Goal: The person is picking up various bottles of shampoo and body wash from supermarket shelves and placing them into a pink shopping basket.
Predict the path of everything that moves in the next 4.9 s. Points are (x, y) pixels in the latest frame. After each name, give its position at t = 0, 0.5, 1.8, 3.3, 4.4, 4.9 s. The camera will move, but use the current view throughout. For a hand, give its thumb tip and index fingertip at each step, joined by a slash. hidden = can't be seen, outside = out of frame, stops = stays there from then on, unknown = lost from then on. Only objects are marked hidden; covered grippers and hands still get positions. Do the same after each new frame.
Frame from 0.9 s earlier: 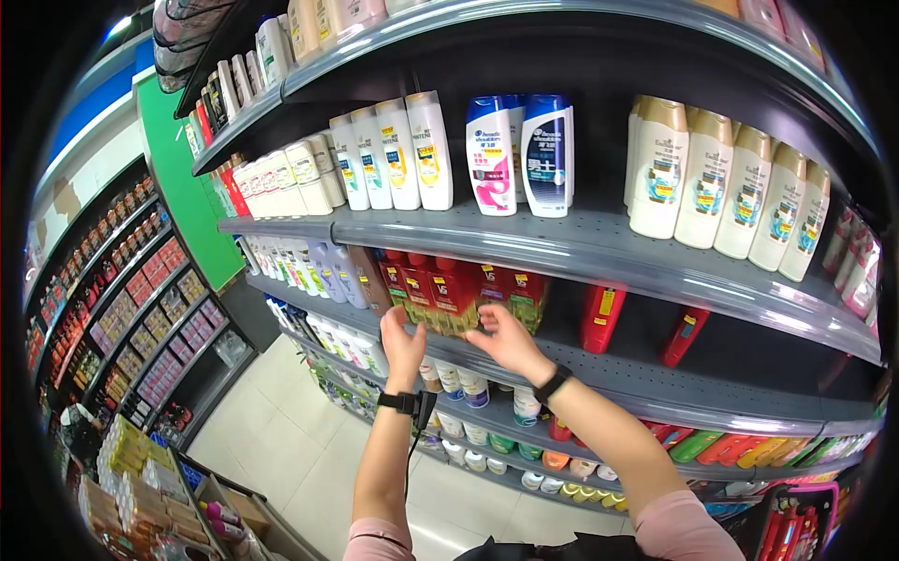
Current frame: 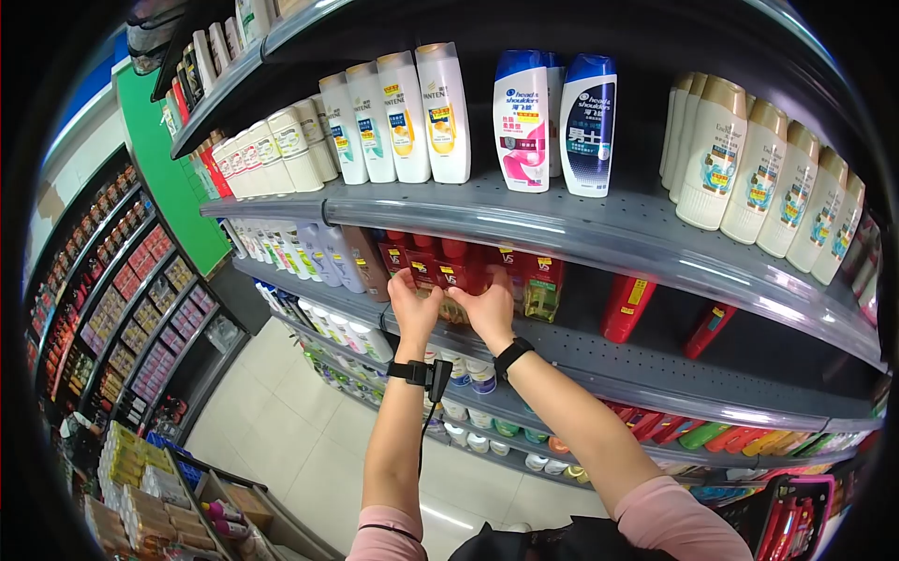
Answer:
red pump shampoo bottle: (458, 282) (480, 303) (749, 490) (813, 525) hidden hidden
red pump shampoo bottle: (424, 273) (428, 274) (622, 442) (803, 528) hidden hidden
left hand: (436, 286)/(409, 271) (445, 287)/(406, 271) (624, 470)/(624, 431) (809, 530)/(797, 521) (801, 493)/(799, 487) (627, 460)/(622, 456)
right hand: (454, 289)/(489, 268) (475, 329)/(506, 287) (713, 514)/(747, 462) (815, 520)/(814, 521) (824, 504)/(829, 500) (762, 485)/(770, 457)

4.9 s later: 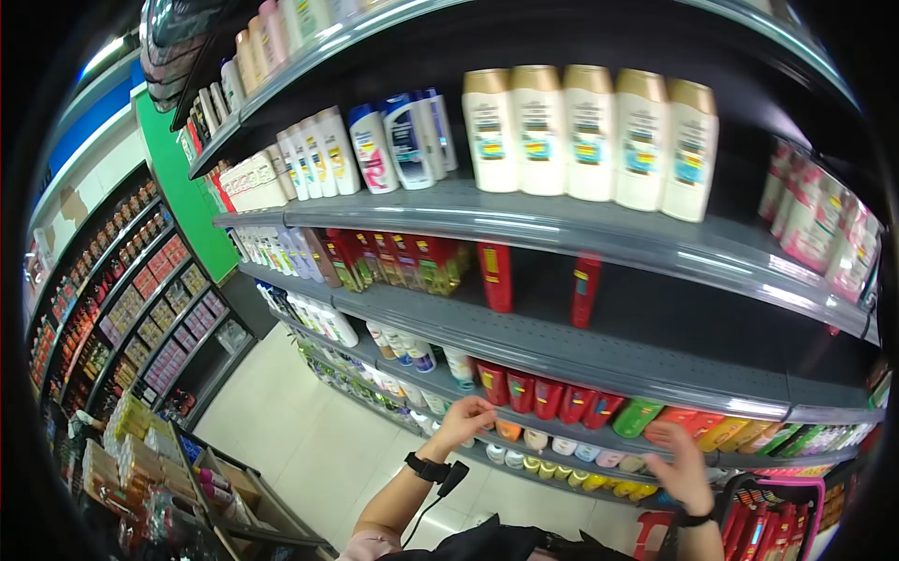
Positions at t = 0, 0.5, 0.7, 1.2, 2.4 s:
red pump shampoo bottle: (434, 265) (423, 262) (428, 260) (417, 258) (443, 311)
dark red pump shampoo bottle: hidden (384, 256) (384, 256) (390, 254) (407, 257)
left hand: (496, 412)/(494, 410) (397, 290)/(380, 272) (399, 275)/(380, 253) (408, 263)/(394, 245) (427, 254)/(403, 237)
right hand: (647, 460)/(655, 427) (419, 269)/(447, 241) (420, 261)/(450, 240) (413, 272)/(440, 240) (437, 337)/(462, 295)

